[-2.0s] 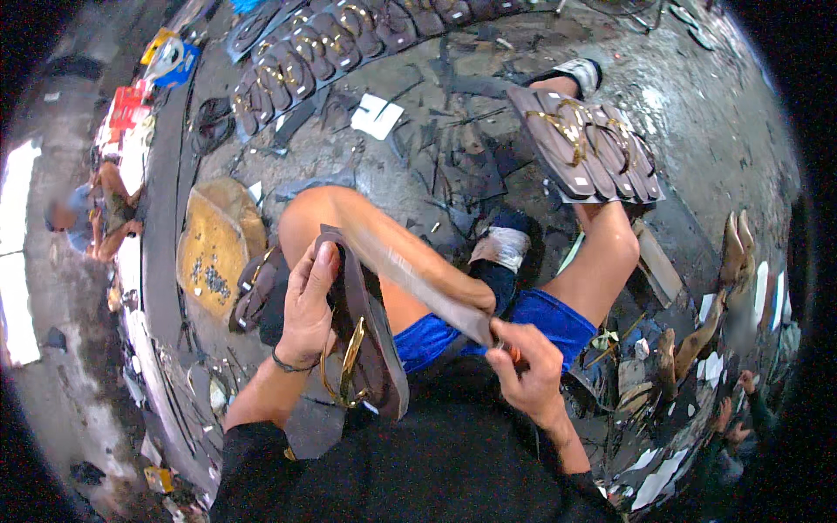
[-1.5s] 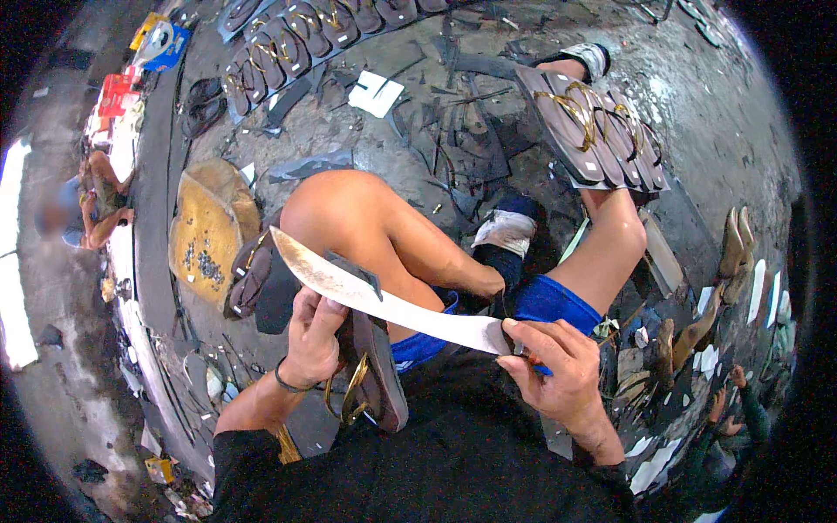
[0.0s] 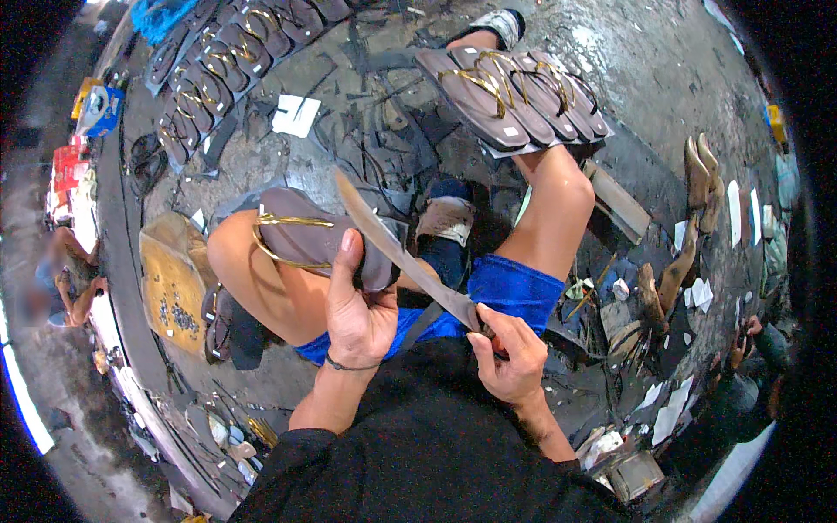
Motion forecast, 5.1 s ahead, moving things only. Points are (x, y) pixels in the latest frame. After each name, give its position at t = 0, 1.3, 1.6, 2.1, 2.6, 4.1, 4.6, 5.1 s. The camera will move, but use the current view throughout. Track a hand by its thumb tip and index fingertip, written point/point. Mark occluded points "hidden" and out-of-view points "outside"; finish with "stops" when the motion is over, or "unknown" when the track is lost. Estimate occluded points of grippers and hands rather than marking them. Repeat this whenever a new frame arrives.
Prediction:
long knife with orange handle: (418, 272) (536, 207) (543, 200) (467, 174) (452, 181) (408, 166) (362, 327) (300, 243)
brown flip-flop with gold straps: (471, 99) (471, 99) (410, 82) (391, 84) (395, 97) (276, 216) (301, 343) (318, 356)
left hand: (341, 242)/(354, 227) (496, 118)/(500, 121) (404, 104)/(410, 108) (395, 94)/(400, 107) (394, 106)/(400, 112) (235, 287)/(174, 243) (237, 283)/(255, 269) (270, 302)/(275, 269)
right hand: (470, 337)/(482, 312) (512, 247)/(514, 233) (519, 249)/(521, 228) (466, 249)/(476, 235) (456, 239)/(467, 227) (404, 133)/(403, 125) (422, 364)/(419, 338) (347, 269)/(343, 245)

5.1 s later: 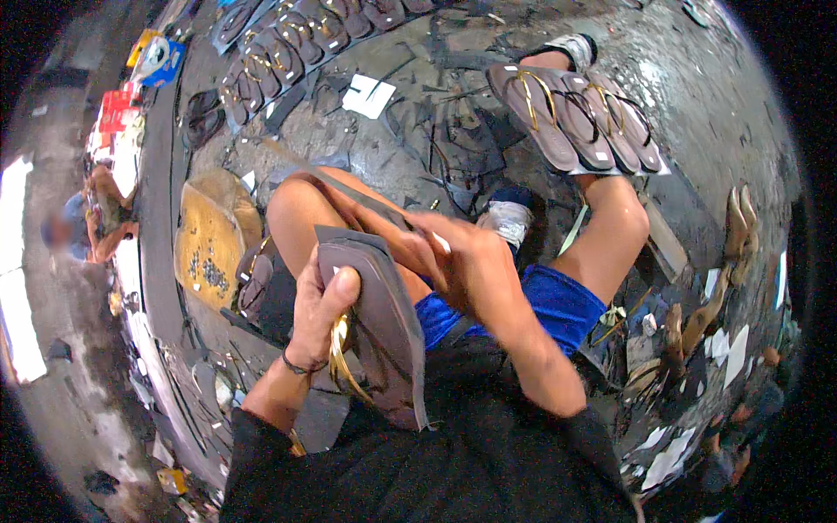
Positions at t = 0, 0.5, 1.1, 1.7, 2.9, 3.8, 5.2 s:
long knife with orange handle: (379, 212) (431, 326) (354, 290) (488, 189) (433, 281) hidden (406, 273)
brown flip-flop with gold straps: (377, 327) (356, 349) (388, 363) (384, 233) (380, 253) (386, 270) (379, 341)
left hand: (339, 263)/(343, 235) (353, 307)/(353, 264) (419, 352)/(419, 301) (353, 254)/(391, 218) (366, 263)/(392, 251) (378, 288)/(396, 278) (383, 296)/(389, 270)
right hand: (422, 247)/(421, 223) (507, 362)/(510, 336) (460, 323)/(452, 294) (511, 289)/(514, 230) (484, 336)/(488, 310) (425, 163)/(435, 161) (488, 316)/(493, 277)

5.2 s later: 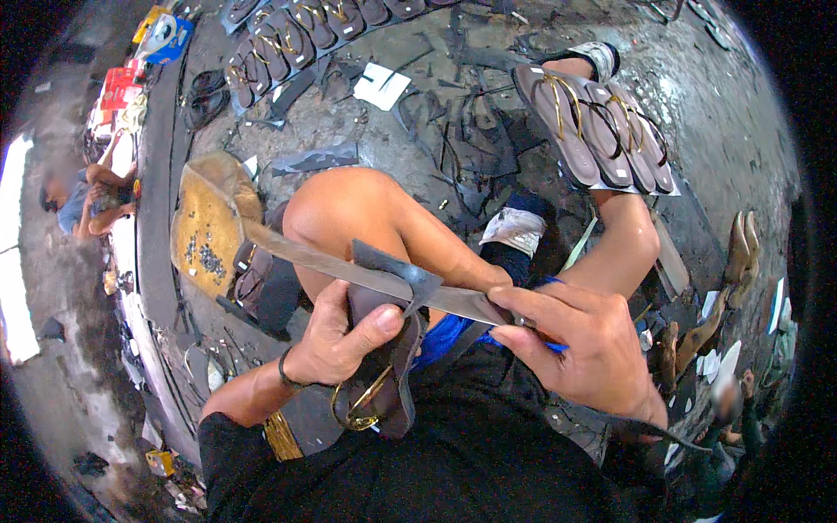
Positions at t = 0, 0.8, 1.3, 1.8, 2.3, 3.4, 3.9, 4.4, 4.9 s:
long knife with orange handle: (418, 290) (442, 212) (468, 305) (609, 250) (649, 250) (625, 272) (543, 207) (540, 192) hidden
brown flip-flop with gold straps: (382, 350) (379, 199) (355, 236) (215, 280) hidden (218, 271) stops
brown flip-flop with gold straps: (557, 126) (557, 126) (557, 126) (557, 126) (561, 122) (523, 112) (520, 96) (533, 107) (540, 122)
left hand: (393, 312)/(397, 280) (390, 196)/(425, 177) (409, 278)/(416, 233) (247, 302)/(267, 254) (547, 142)/(549, 147) (537, 131)/(540, 139) (516, 96)/(520, 116) (525, 120)/(530, 134) (534, 133)/(543, 145)
right hand: (501, 341)/(509, 301) (502, 303)/(526, 266) (506, 355)/(519, 331) (614, 279)/(607, 257) (641, 262)/(632, 264) (625, 299)/(642, 295) (529, 264)/(538, 254) (534, 216)/(542, 216) (517, 183)/(519, 191)

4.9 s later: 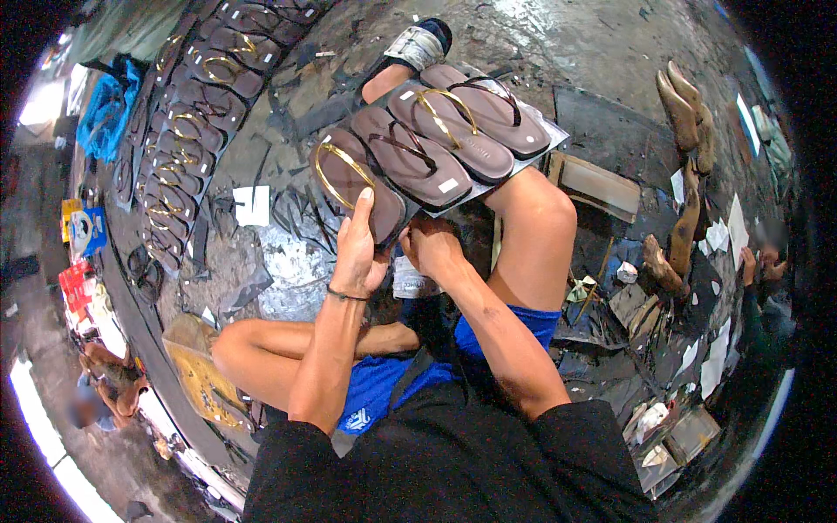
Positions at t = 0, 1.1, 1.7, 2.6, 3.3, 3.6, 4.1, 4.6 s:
long knife with orange handle: hidden (339, 281) (347, 379) (350, 332) (303, 390) (372, 362) (377, 419) (312, 444)
brown flip-flop with gold straps: (357, 186) (271, 338) (285, 364) (300, 413) (308, 449) (284, 435) (297, 470) (324, 484)
left hand: (366, 190)/(386, 191) (293, 359)/(318, 347) (299, 379)/(321, 366) (234, 368)/(240, 349) (247, 397)/(245, 374) (230, 395)/(229, 360) (297, 447)/(290, 404) (343, 461)/(343, 431)
right hand: (393, 233)/(405, 233) (406, 328)/(395, 304) (396, 400)/(387, 377) (387, 375)/(378, 350) (369, 412)/(362, 390) (350, 368)/(342, 344) (462, 431)/(452, 408) (378, 457)/(367, 427)

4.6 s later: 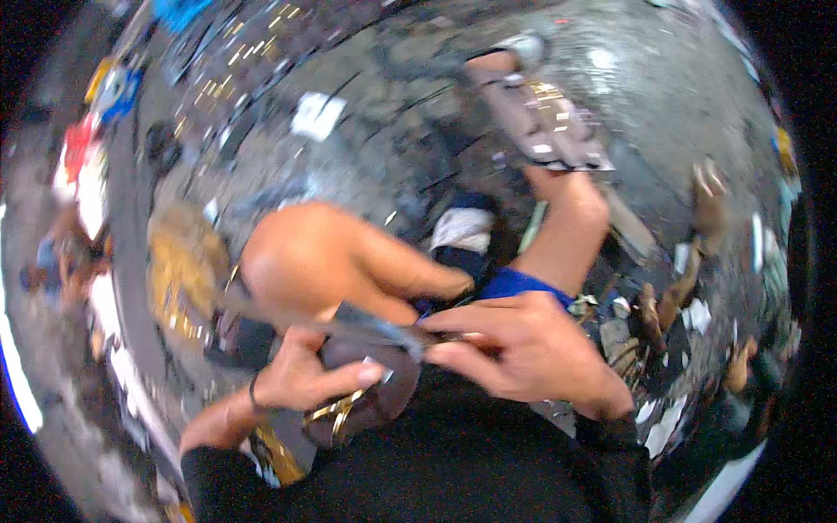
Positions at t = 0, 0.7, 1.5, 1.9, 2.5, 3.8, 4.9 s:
long knife with orange handle: (360, 329) (392, 168) (460, 307) (427, 302) (378, 187) (324, 317) (414, 282)
brown flip-flop with gold straps: (364, 382) (324, 202) (348, 236) (339, 263) (369, 330) (363, 377) (340, 256)
left hand: (378, 367)/(379, 336) (318, 240)/(333, 199) (337, 229)/(366, 210) (349, 281)/(359, 258) (338, 279)/(351, 248) (396, 352)/(396, 317) (348, 260)/(372, 250)
right hand: (443, 354)/(434, 321) (457, 279)/(471, 216) (499, 365)/(509, 342) (459, 341)/(464, 314) (400, 274)/(409, 231) (440, 327)/(413, 288) (466, 343)/(472, 318)

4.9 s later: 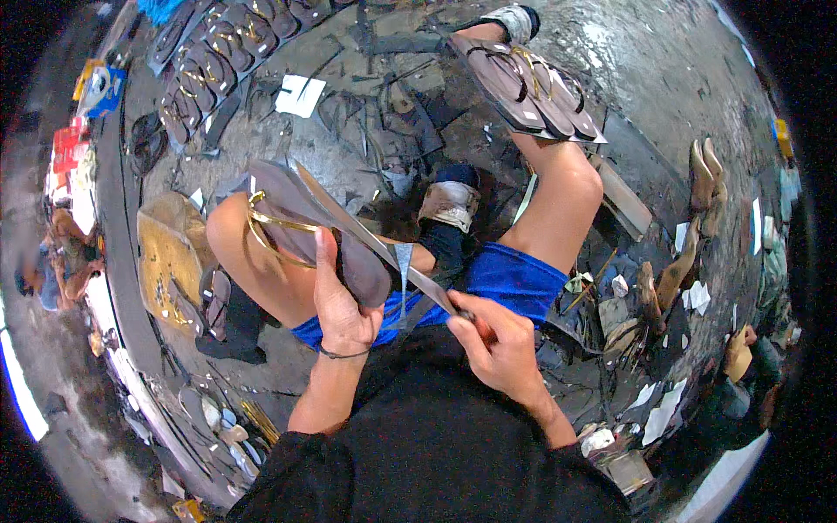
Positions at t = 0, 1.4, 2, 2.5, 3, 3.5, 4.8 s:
long knife with orange handle: (392, 259) (546, 186) (486, 164) (480, 161) hidden hidden (306, 237)
brown flip-flop with dark straps: (501, 86) (487, 82) (449, 67) (448, 79) (443, 85) (451, 105) (303, 325)
left hand: (322, 238)/(348, 226) (511, 102)/(514, 114) (453, 78)/(452, 90) (448, 97)/(444, 103) (436, 100)/(440, 102) (435, 126)/(442, 130) (272, 265)/(282, 236)
right hand: (450, 324)/(456, 297) (512, 249)/(524, 225) (477, 210)/(491, 203) (475, 163)/(482, 171) (446, 149)/(462, 148) (431, 85)/(433, 77) (374, 276)/(372, 249)

